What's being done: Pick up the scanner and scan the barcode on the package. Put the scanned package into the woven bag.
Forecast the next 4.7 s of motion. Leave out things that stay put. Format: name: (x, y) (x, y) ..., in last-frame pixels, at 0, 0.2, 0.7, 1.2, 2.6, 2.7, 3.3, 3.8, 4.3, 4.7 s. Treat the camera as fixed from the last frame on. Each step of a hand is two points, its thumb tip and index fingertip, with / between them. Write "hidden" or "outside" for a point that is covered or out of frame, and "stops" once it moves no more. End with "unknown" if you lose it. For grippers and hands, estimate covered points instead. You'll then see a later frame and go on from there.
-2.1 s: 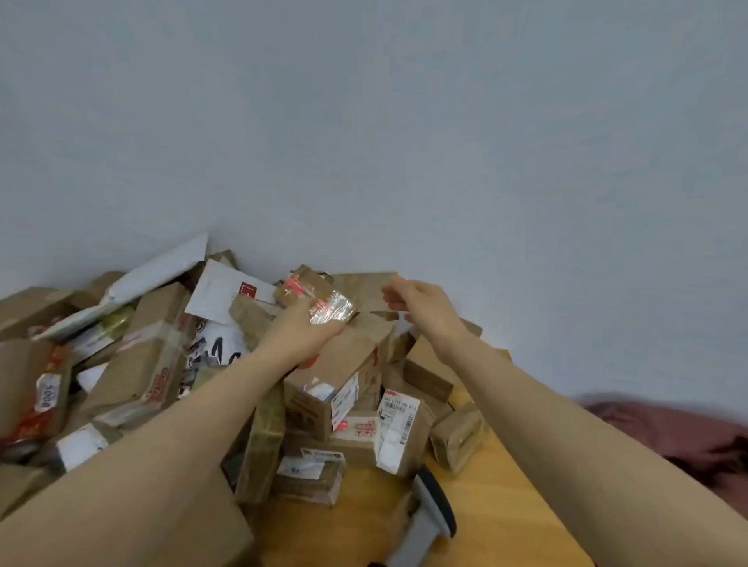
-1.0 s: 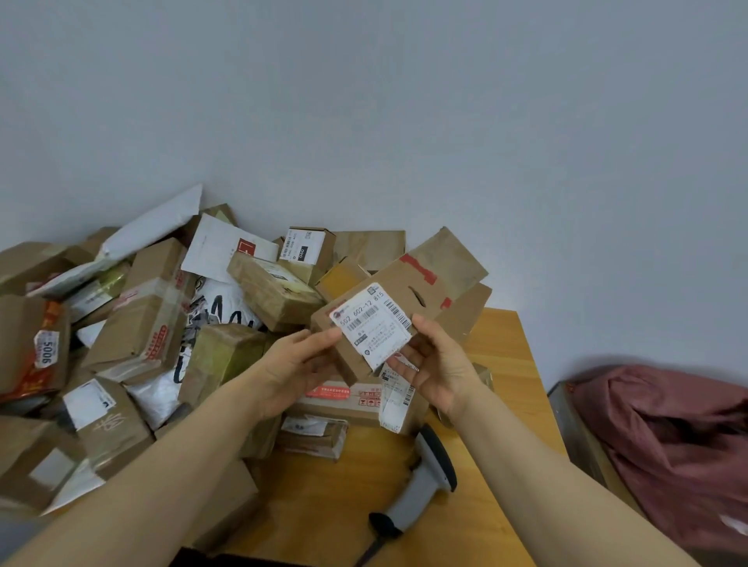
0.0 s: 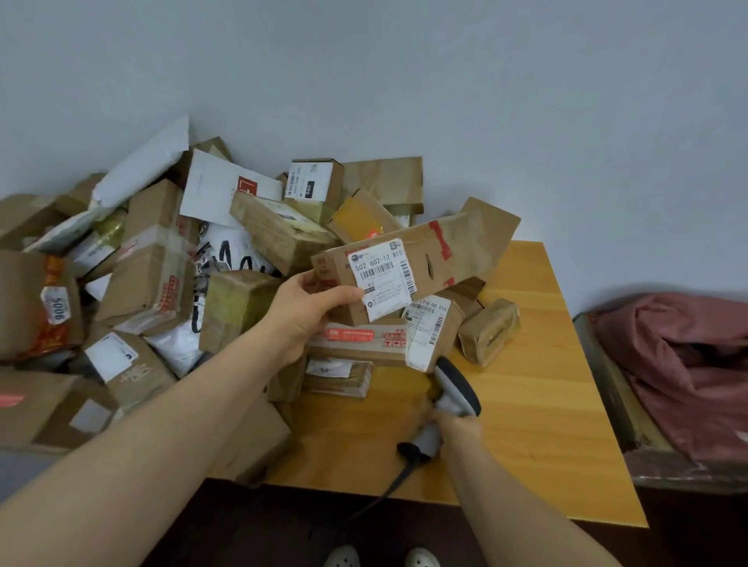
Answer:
gray handheld barcode scanner: (446, 409) (463, 397) (442, 318) (431, 315) outside outside outside outside outside outside
long cardboard box with red tape and white label: (400, 267) (385, 260) (379, 241) (366, 235) (715, 387) outside outside outside (721, 304) outside
pink woven bag: (676, 368) (676, 368) (676, 368) (676, 368) (676, 368) (676, 368) (676, 368) (676, 368) (676, 368) (699, 390)
left hand: (361, 294)/(348, 275) (344, 287)/(332, 269) (335, 257)/(323, 236) (322, 250)/(307, 227) (647, 377)/(599, 355) (724, 402)/(663, 382) outside outside outside/(698, 293) outside
right hand: (429, 412)/(439, 417) (438, 404)/(447, 407) (406, 320)/(412, 315) (387, 320)/(399, 318) outside outside outside outside outside outside

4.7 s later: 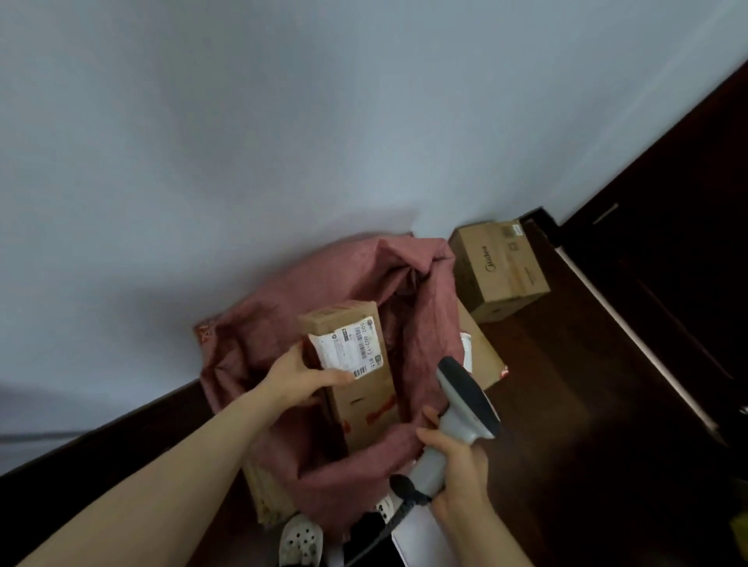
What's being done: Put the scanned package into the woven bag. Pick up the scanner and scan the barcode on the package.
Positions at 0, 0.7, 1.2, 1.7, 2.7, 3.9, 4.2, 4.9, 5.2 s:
gray handheld barcode scanner: (450, 430) (436, 487) outside hidden hidden hidden hidden hidden hidden
long cardboard box with red tape and white label: (354, 374) (335, 370) stops
pink woven bag: (339, 374) (357, 384) (362, 357) stops
left hand: (353, 375)/(334, 346) (288, 396)/(260, 362) outside unknown
right hand: (412, 440)/(421, 417) (393, 500)/(408, 481) outside unknown

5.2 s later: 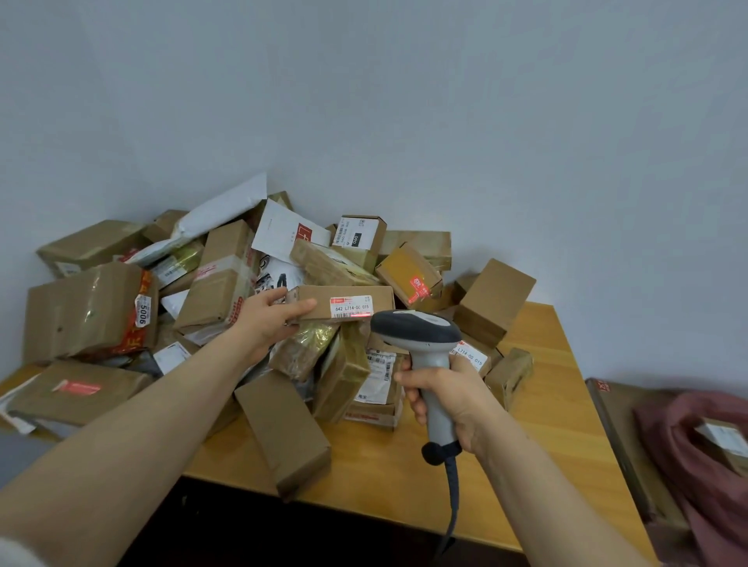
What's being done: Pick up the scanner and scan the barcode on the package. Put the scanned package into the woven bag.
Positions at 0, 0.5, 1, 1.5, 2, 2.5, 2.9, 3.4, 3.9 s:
gray handheld barcode scanner: (428, 368) (425, 374) (532, 394) outside outside outside outside outside (668, 463)
small narrow cardboard box with red-printed white tape: (344, 303) (343, 307) (424, 342) (725, 502) outside outside outside outside hidden
left hand: (314, 304)/(288, 291) (313, 309)/(292, 296) (386, 328)/(385, 339) (670, 497)/(654, 467) outside outside/(704, 412) outside outside/(725, 429) (540, 445)/(504, 413)
right hand: (395, 379)/(402, 375) (391, 384)/(398, 384) (496, 378)/(510, 371) outside outside outside outside outside (642, 475)/(635, 462)

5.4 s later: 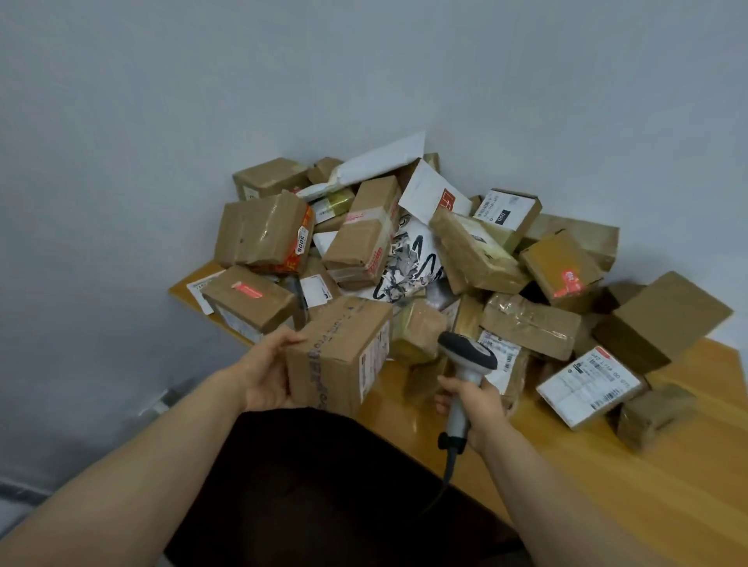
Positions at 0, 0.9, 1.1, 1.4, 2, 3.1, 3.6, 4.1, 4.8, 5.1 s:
gray handheld barcode scanner: (464, 383) (462, 370) (445, 362) (446, 371) (448, 366) (557, 437) outside outside outside outside
cardboard box with dark-printed tape and blue-white label: (340, 354) (395, 358) (383, 360) (360, 324) (351, 312) (449, 347) outside outside outside outside
left hand: (308, 340)/(328, 351) (370, 355)/(374, 353) (382, 381)/(373, 363) (362, 353)/(350, 326) (356, 339)/(346, 314) (437, 384)/(440, 360) outside outside outside outside
right hand: (437, 382)/(450, 379) (416, 379)/(438, 367) (400, 375)/(418, 361) (407, 365)/(421, 372) (405, 374)/(419, 371) (516, 408)/(524, 397) outside outside outside outside

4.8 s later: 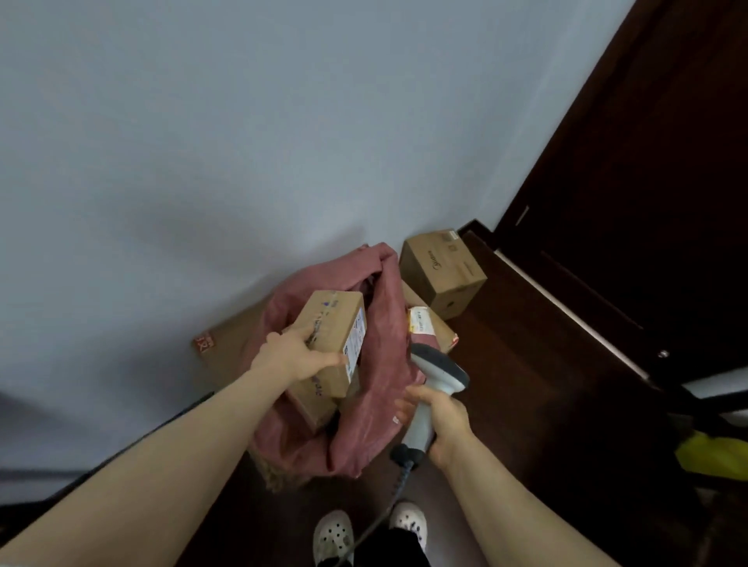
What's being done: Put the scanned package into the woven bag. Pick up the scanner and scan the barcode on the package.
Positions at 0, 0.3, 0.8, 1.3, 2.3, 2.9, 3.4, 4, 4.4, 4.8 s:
gray handheld barcode scanner: (429, 397) (398, 345) (442, 346) (411, 357) hidden hidden hidden hidden hidden hidden
cardboard box with dark-printed tape and blue-white label: (328, 339) (333, 326) (368, 317) stops
pink woven bag: (345, 362) (340, 359) (340, 338) outside stops
left hand: (349, 355)/(315, 324) (360, 326)/(321, 306) (377, 345)/(374, 342) (342, 342)/(333, 333) unknown
right hand: (403, 398)/(405, 398) (376, 347)/(378, 348) (420, 351)/(426, 344) (382, 353)/(385, 352) unknown

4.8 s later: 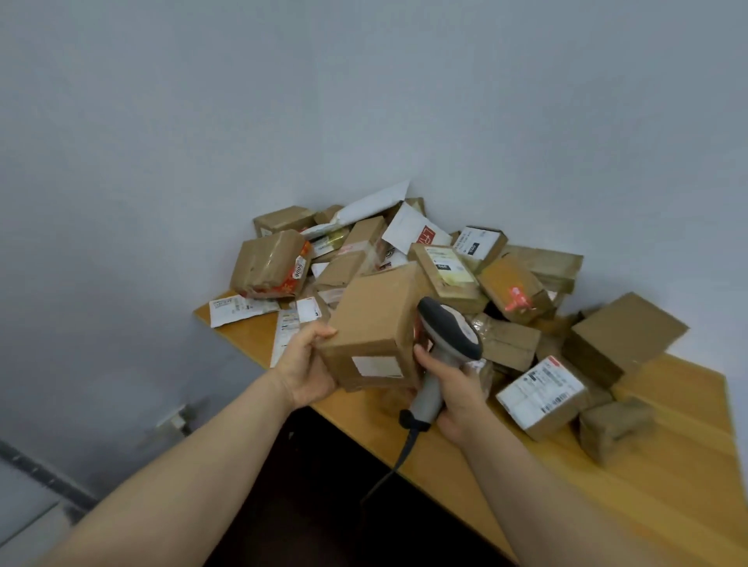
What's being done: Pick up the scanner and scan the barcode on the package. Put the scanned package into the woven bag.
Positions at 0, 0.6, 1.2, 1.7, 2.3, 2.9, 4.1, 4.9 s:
gray handheld barcode scanner: (439, 357) (609, 413) (603, 420) (590, 436) (572, 435) (572, 438) outside outside
cardboard box with red sticker and blue-white label: (374, 327) (506, 345) (514, 357) (502, 339) (487, 324) (485, 320) outside outside
left hand: (346, 339)/(368, 326) (499, 360)/(507, 366) (490, 384)/(498, 365) (480, 372)/(477, 341) (474, 358)/(467, 331) (472, 354)/(466, 328) outside outside
right hand: (410, 351)/(420, 345) (568, 389)/(580, 386) (560, 400)/(582, 397) (548, 408)/(552, 411) (526, 416)/(541, 421) (528, 425)/(545, 430) outside outside

